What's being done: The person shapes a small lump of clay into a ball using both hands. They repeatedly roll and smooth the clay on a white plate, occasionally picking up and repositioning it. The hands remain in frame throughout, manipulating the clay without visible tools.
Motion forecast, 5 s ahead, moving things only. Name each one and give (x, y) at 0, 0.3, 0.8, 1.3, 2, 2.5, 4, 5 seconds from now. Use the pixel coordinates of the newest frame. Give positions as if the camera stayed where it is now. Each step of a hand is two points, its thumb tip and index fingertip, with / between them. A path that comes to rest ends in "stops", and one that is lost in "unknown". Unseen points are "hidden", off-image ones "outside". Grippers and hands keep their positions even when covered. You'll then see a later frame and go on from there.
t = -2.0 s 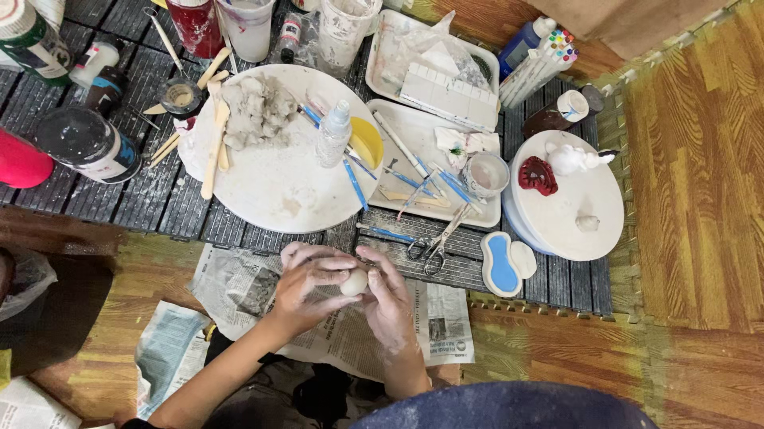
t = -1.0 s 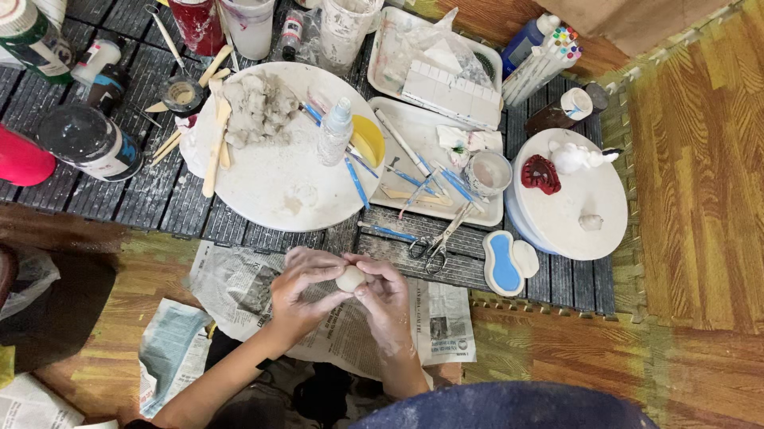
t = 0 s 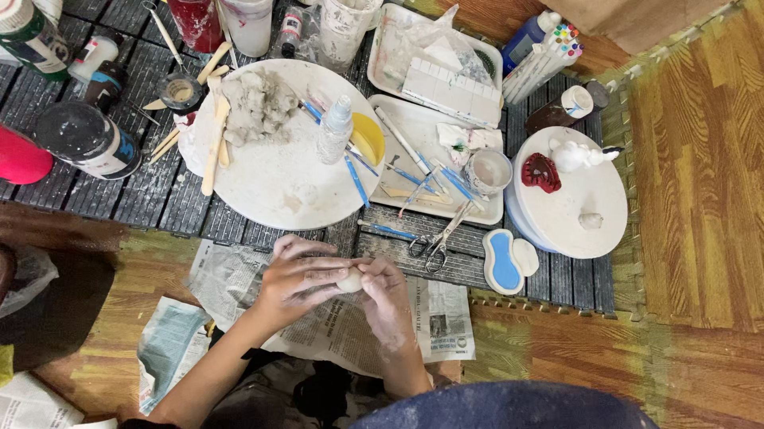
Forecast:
gray clay ball: (350, 280) (349, 275) (346, 280) (364, 269) (356, 275) (351, 278) (313, 210) (290, 216)
left hand: (345, 296)/(345, 273) (343, 288)/(341, 271) (349, 294)/(343, 272) (348, 293)/(351, 266) (347, 295)/(343, 267) (348, 307)/(352, 268) (319, 234)/(274, 160) (318, 230)/(260, 161)
right hand: (365, 278)/(365, 275) (367, 281)/(360, 269) (381, 270)/(362, 254) (363, 278)/(368, 257) (362, 281)/(363, 260) (354, 287)/(362, 263) (329, 190)/(320, 173) (285, 166)/(272, 141)

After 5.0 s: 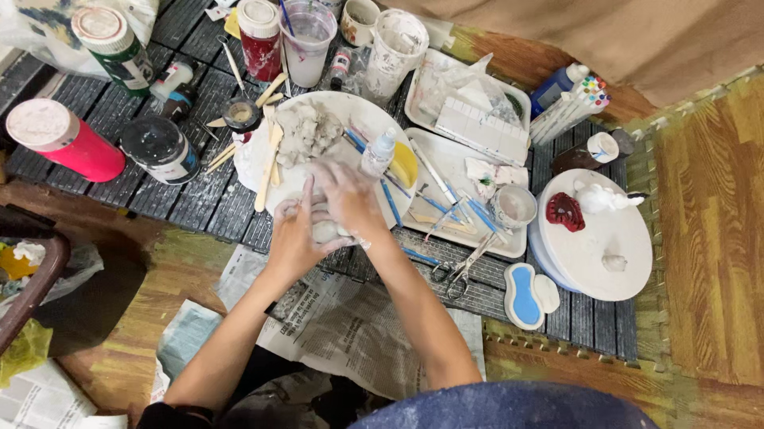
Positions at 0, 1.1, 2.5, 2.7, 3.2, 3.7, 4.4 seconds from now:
gray clay ball: (323, 230) (351, 237) (361, 263) (360, 267) (367, 265) stops
left hand: (347, 245)/(304, 178) (348, 254)/(338, 207) (375, 274)/(350, 242) (373, 271)/(359, 251) (377, 278)/(342, 244) (374, 281)/(335, 246) (376, 284)/(351, 263)
right hand: (323, 185)/(314, 162) (351, 249)/(362, 226) (390, 270)/(371, 251) (376, 277)/(368, 253) (367, 276)/(374, 248) (367, 276)/(370, 255) (372, 276)/(375, 257)

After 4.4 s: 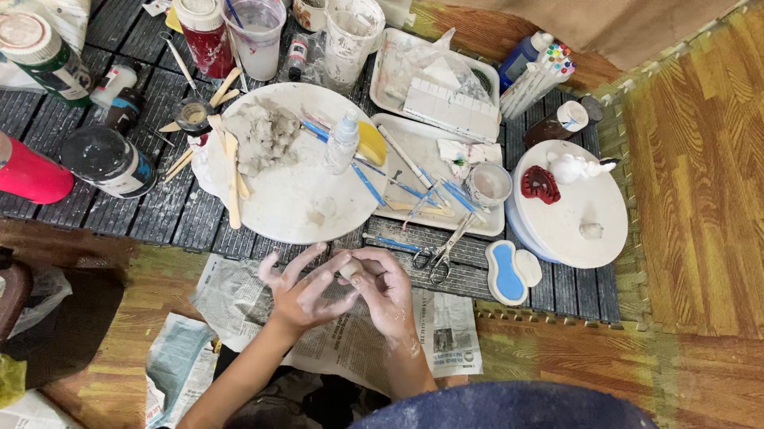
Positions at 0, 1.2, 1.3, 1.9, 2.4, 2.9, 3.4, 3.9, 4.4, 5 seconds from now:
gray clay ball: (350, 269) (343, 272) (343, 272) (345, 269) (347, 268) (338, 263) (331, 256) (342, 267) (347, 260) (344, 269)
left hand: (358, 283)/(326, 268) (356, 281)/(339, 254) (359, 284)/(337, 254) (354, 280)/(315, 248) (350, 279)/(314, 253) (349, 277)/(297, 250) (320, 259)/(328, 239) (337, 280)/(341, 252) (343, 280)/(342, 239) (339, 281)/(342, 255)
right hand: (353, 275)/(354, 255) (372, 270)/(358, 258) (371, 272)/(357, 258) (344, 285)/(350, 254) (334, 278)/(347, 254) (341, 275)/(349, 250) (342, 274)/(355, 246) (341, 280)/(350, 247) (349, 270)/(349, 244) (359, 273)/(343, 249)

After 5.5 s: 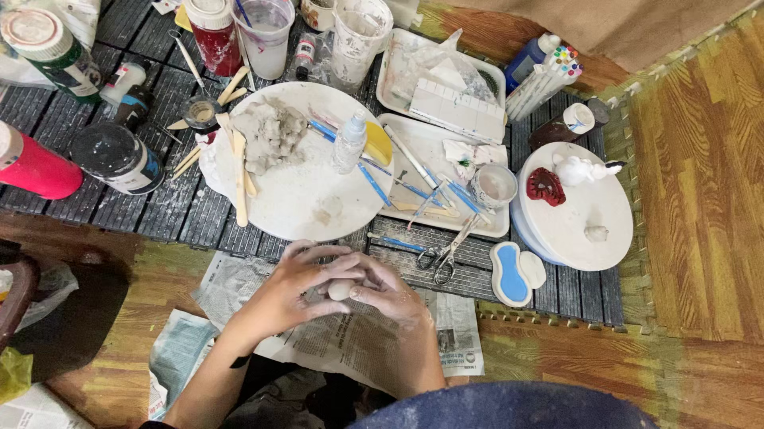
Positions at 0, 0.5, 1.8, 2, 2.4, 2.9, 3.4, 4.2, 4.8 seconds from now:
gray clay ball: (340, 290) (342, 290) (331, 195) (332, 193) (332, 192) (332, 192) (333, 192) (282, 201) (284, 200)
left hand: (345, 319)/(359, 272) (345, 313)/(358, 270) (271, 145)/(261, 138) (252, 144)/(248, 137) (294, 228)/(284, 229) (331, 260)/(321, 226) (342, 201)/(335, 181) (294, 209)/(280, 187) (306, 212)/(289, 190)
right hand: (349, 290)/(339, 259) (352, 295)/(342, 254) (325, 202)/(334, 184) (328, 201)/(335, 179) (338, 219)/(342, 198) (338, 243)/(336, 233) (359, 226)/(358, 219) (348, 221)/(341, 212) (344, 219)/(341, 209)

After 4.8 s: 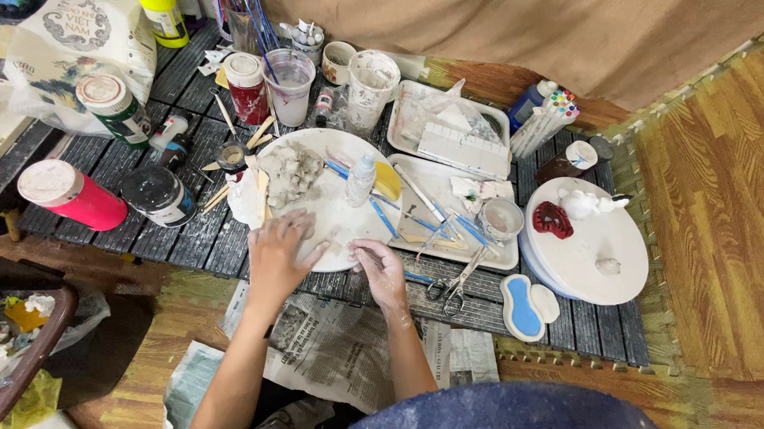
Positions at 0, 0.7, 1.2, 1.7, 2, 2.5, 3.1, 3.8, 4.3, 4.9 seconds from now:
small pinch of clay: hidden hidden (288, 180) (353, 274) (348, 277) (366, 280) (377, 274) hidden hidden (382, 264)
left hand: (323, 244)/(308, 224) (291, 194)/(280, 189) (288, 180)/(283, 177) (350, 283)/(348, 264) (346, 287)/(344, 269) (327, 285)/(324, 265) (322, 282)/(320, 263) (304, 270)/(300, 252) stops
right hand: (358, 254)/(355, 244) (363, 253)/(361, 244) (361, 253)/(364, 246) (359, 272)/(354, 266) (354, 282)/(352, 275) (367, 277)/(367, 274) (380, 271)/(372, 268) (390, 263)/(381, 272) (406, 263)/(389, 286) (389, 263)/(383, 258)

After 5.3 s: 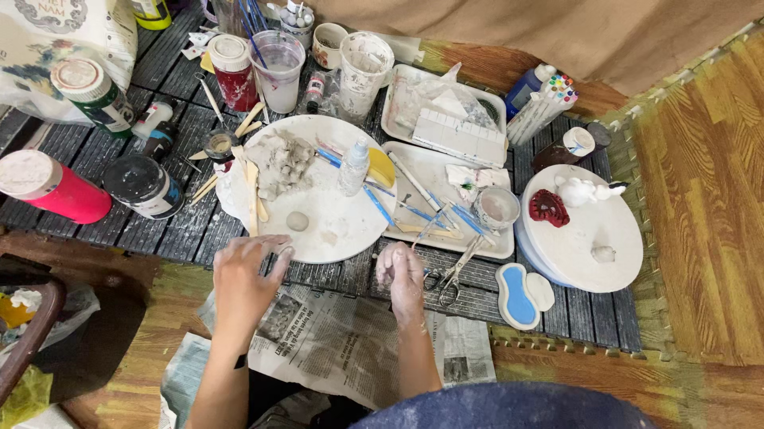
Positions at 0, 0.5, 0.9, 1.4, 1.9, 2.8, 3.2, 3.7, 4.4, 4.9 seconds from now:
gray clay ball: (297, 220) (297, 220) (297, 220) (297, 220) (297, 220) (321, 223) (346, 209) stops
small pinch of clay: (376, 251) (375, 249) (373, 250) (370, 251) (373, 248) (354, 245) (357, 244) (356, 245) (351, 239) hidden
left hand: (292, 252)/(284, 241) (297, 256)/(290, 241) (295, 252)/(283, 230) (298, 255)/(288, 233) (302, 260)/(292, 241) (326, 238)/(320, 203) (349, 222)/(351, 187) (352, 221)/(357, 178) (306, 261)/(300, 236) (308, 260)/(312, 246)
right hand: (395, 247)/(384, 262) (378, 251)/(374, 243) (388, 248)/(376, 256) (376, 257)/(371, 248) (376, 257)/(376, 244) (356, 253)/(354, 245) (362, 249)/(358, 244) (357, 250)/(357, 246) (349, 245)/(350, 236) (329, 248)/(331, 235)

